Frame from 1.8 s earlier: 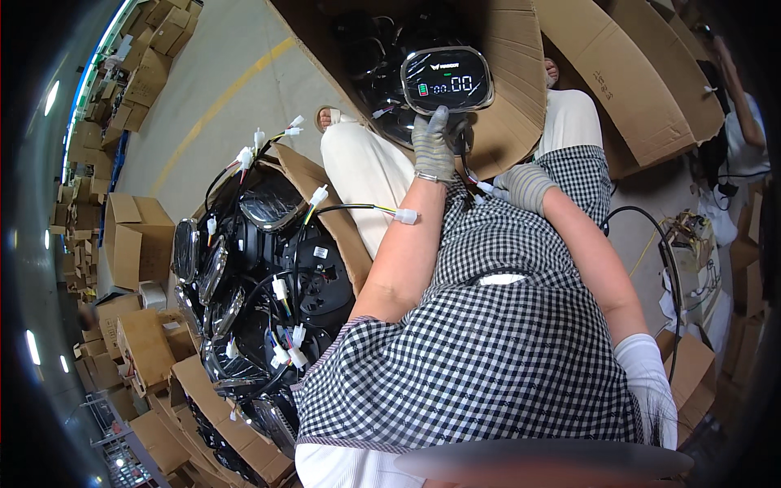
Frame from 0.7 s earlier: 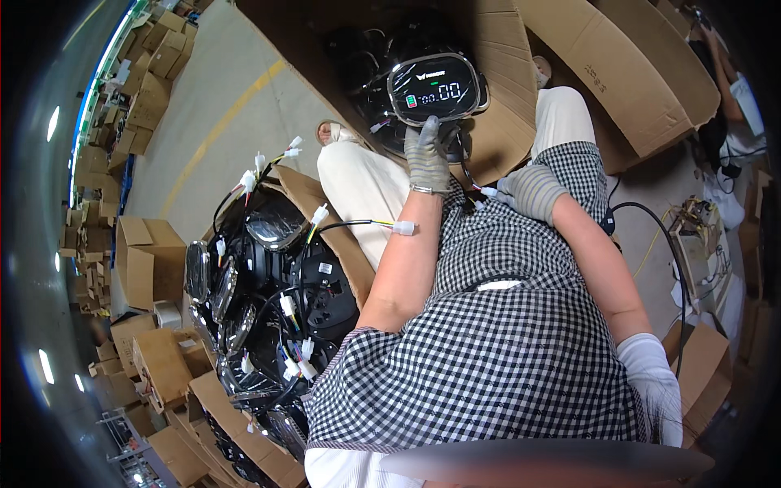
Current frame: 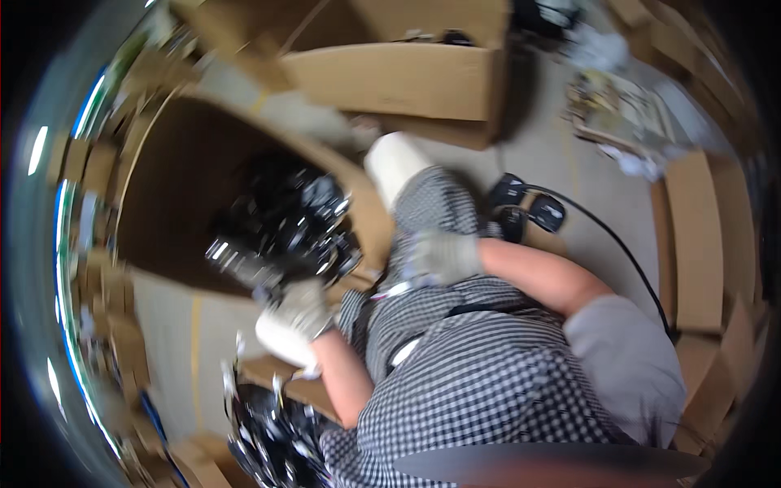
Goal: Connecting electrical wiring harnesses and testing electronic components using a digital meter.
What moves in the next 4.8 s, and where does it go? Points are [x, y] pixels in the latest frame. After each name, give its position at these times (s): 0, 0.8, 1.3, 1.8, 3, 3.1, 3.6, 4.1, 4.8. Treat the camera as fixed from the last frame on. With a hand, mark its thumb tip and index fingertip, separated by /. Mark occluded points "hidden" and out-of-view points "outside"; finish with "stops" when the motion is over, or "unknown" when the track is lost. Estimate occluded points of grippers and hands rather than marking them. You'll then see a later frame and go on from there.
black digital display unit: [246, 265] [455, 151] [595, 127] [612, 101] hidden hidden hidden hidden hidden
multicolored test harness with white connector: [393, 290] [493, 167] [493, 176] [509, 184] [404, 185] [413, 186] [415, 193] [427, 193] [459, 203]
left hand: [256, 287]/[262, 256] [418, 188]/[406, 160] [359, 203]/[367, 203] [297, 283]/[306, 280] [387, 292]/[383, 282] [372, 285]/[369, 276] [373, 285]/[363, 277] [381, 298]/[369, 285] [386, 301]/[376, 294]
right hand: [415, 286]/[416, 279] [503, 158]/[471, 116] [601, 131]/[591, 135] [603, 111]/[597, 116] [367, 249]/[368, 254] [373, 259]/[379, 264] [368, 270]/[378, 285] [373, 275]/[383, 293] [385, 295]/[401, 299]

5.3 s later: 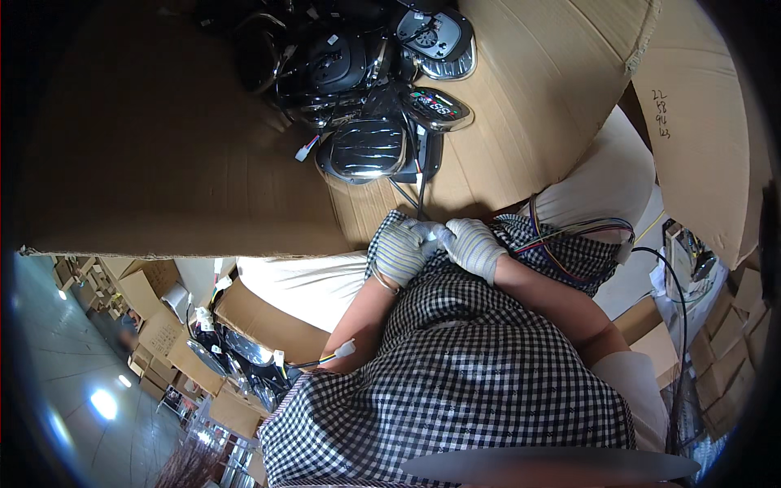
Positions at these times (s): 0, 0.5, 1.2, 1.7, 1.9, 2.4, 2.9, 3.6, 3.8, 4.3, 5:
multicolored test harness with white connector: [580, 231] [583, 229] [557, 142] [553, 138] [551, 147] [539, 151] [467, 182] [481, 175] [483, 177] [487, 193] [457, 159]
bunch of black display units with cables: [390, 139] [391, 138] [396, 131] [384, 143] [382, 151] [373, 157] [391, 153] [405, 141] [409, 143] [408, 145] [399, 150]
left hand: [443, 243]/[435, 229] [427, 226]/[435, 215] [441, 214]/[441, 207] [430, 207]/[426, 200] [427, 207]/[425, 195] [420, 205]/[405, 171] [433, 219]/[438, 195] [440, 236]/[442, 216] [442, 236]/[443, 220] [446, 238]/[445, 226] [446, 197]/[442, 186]
right hand: [436, 233]/[449, 240] [451, 202]/[458, 202] [433, 168]/[431, 162] [428, 133]/[427, 134] [442, 136]/[432, 139] [447, 144]/[431, 142] [461, 217]/[458, 215] [458, 235]/[458, 230] [459, 235]/[460, 231] [474, 169]/[478, 170] [444, 153]/[435, 147]

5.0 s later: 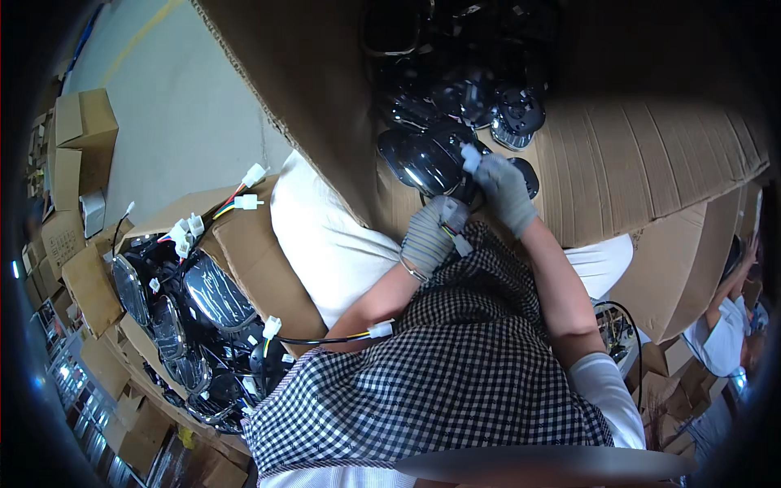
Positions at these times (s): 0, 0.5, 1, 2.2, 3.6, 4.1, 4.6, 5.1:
multicolored test harness with white connector: [481, 193] [480, 227] [488, 232] [482, 217] [487, 246] [474, 249] [516, 206] [499, 180]
bunch of black display units with cables: [439, 161] [448, 161] [452, 165] [449, 154] [445, 161] [445, 168] [426, 234] [185, 450]
left hand: [462, 218]/[465, 208] [462, 225]/[472, 218] [460, 240]/[469, 218] [450, 224]/[448, 211] [455, 266]/[458, 262] [449, 276]/[458, 276] [513, 173]/[511, 152] outside
right hand: [472, 183]/[468, 174] [483, 239]/[474, 231] [482, 246]/[477, 243] [507, 215]/[511, 206] [483, 266]/[484, 263] [472, 275]/[475, 273] [532, 189]/[521, 188] [514, 162]/[508, 163]

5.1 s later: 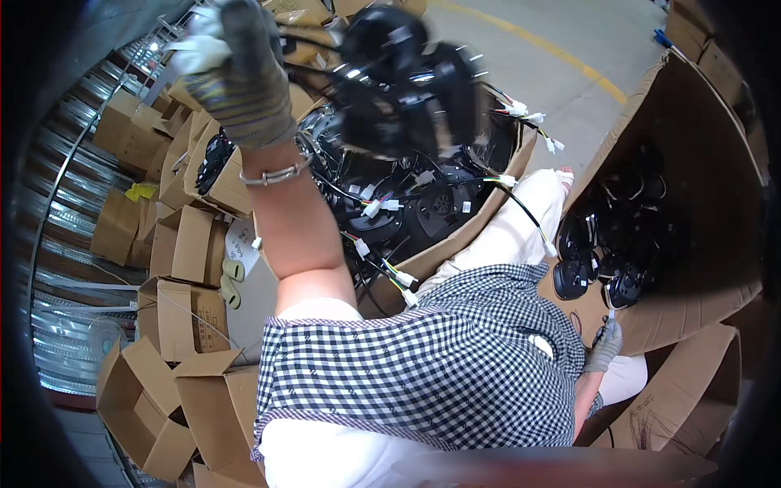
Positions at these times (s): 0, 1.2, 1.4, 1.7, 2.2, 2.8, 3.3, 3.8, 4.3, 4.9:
multicolored test harness with white connector: [592, 323] [575, 323] [584, 319] [593, 320] [606, 316] [602, 321] [589, 322] [600, 319] [607, 349] [568, 385]
bunch of black display units with cables: [403, 85] [492, 148] stops
black digital display unit: hidden [577, 234] [577, 234] [581, 230] [589, 242] [594, 288] [582, 295] [593, 293] [613, 310] [599, 319]
large open cardboard box: [653, 213] [639, 247] [649, 239] [627, 239] stops
left hand: [294, 10]/[271, 4] [622, 143]/[611, 107] [635, 136]/[638, 106] [617, 243]/[617, 240] [603, 265]/[599, 261] [573, 316]/[565, 328] [558, 313]/[546, 324] [572, 318]/[566, 324] [585, 284]/[591, 276] [586, 316]/[588, 309]
right hand: [611, 318]/[605, 318] [592, 331]/[584, 334] [583, 333]/[578, 335] [568, 315]/[563, 318] [594, 313]/[590, 311] [576, 336]/[572, 343] [553, 329]/[548, 336] [570, 330]/[564, 332] [636, 392]/[623, 388] [588, 439]/[574, 429]

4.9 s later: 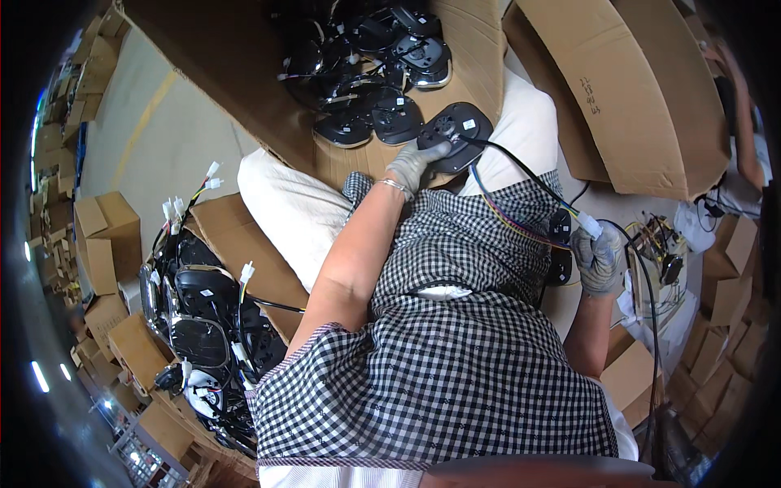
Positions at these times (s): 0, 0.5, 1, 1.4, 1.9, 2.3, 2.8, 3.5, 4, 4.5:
multicolored test harness with white connector: [519, 229] [512, 217] [511, 237] [514, 251] [511, 237] [483, 210] [462, 235] [439, 149] [461, 203] [445, 211]
black digital display unit: [455, 135] [428, 105] [365, 30] [581, 160] [549, 184] [543, 212] hidden hidden hidden hidden
bunch of black display units with cables: hidden hidden hidden hidden hidden hidden [303, 76] [361, 99] [391, 145] [393, 148]
left hand: [446, 148]/[443, 134] [410, 139]/[406, 112] [383, 53]/[350, 40] [572, 176]/[567, 135] [555, 213]/[560, 186] [505, 182]/[509, 166] [292, 97]/[302, 99] [413, 132]/[437, 133] [433, 205]/[442, 213] [421, 212]/[424, 225]
right hand: [604, 236]/[582, 236] [606, 240]/[585, 241] [571, 260]/[548, 258] [559, 274]/[542, 264] [547, 220]/[534, 217] [543, 208]/[540, 206] [566, 163]/[539, 160] [449, 129]/[451, 131] [457, 200]/[459, 203] [446, 213]/[444, 216]

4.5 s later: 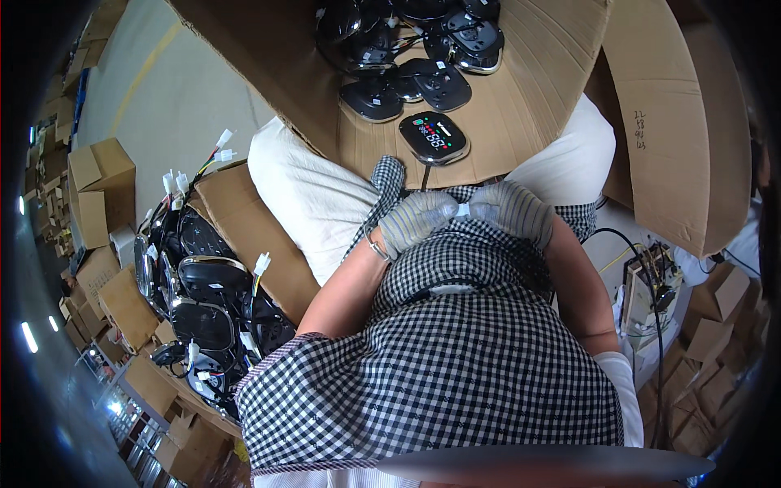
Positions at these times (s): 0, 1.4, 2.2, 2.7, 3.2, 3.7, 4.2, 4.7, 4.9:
multicolored test harness with white connector: [476, 210] hidden [480, 200] [475, 205] [531, 166] [450, 45] [522, 147] [480, 181] [474, 166]
bunch of black display units with cables: [434, 137] [448, 122] [440, 131] [445, 130] [442, 124] [443, 124] [442, 112] [441, 120] [439, 120]
left hand: [454, 209]/[453, 221] [450, 181]/[443, 145] [451, 192]/[456, 192] [453, 199]/[454, 202] [437, 173]/[435, 160] [441, 171]/[443, 170] [431, 157]/[423, 127] [440, 165]/[440, 141] [451, 184]/[457, 161]
right hand: [477, 212]/[473, 214] [442, 175]/[436, 168] [481, 200]/[483, 201] [479, 210]/[476, 207] [476, 95]/[482, 95] [459, 44]/[464, 45] [450, 173]/[449, 170] [479, 172]/[475, 163] [475, 174]/[476, 166]

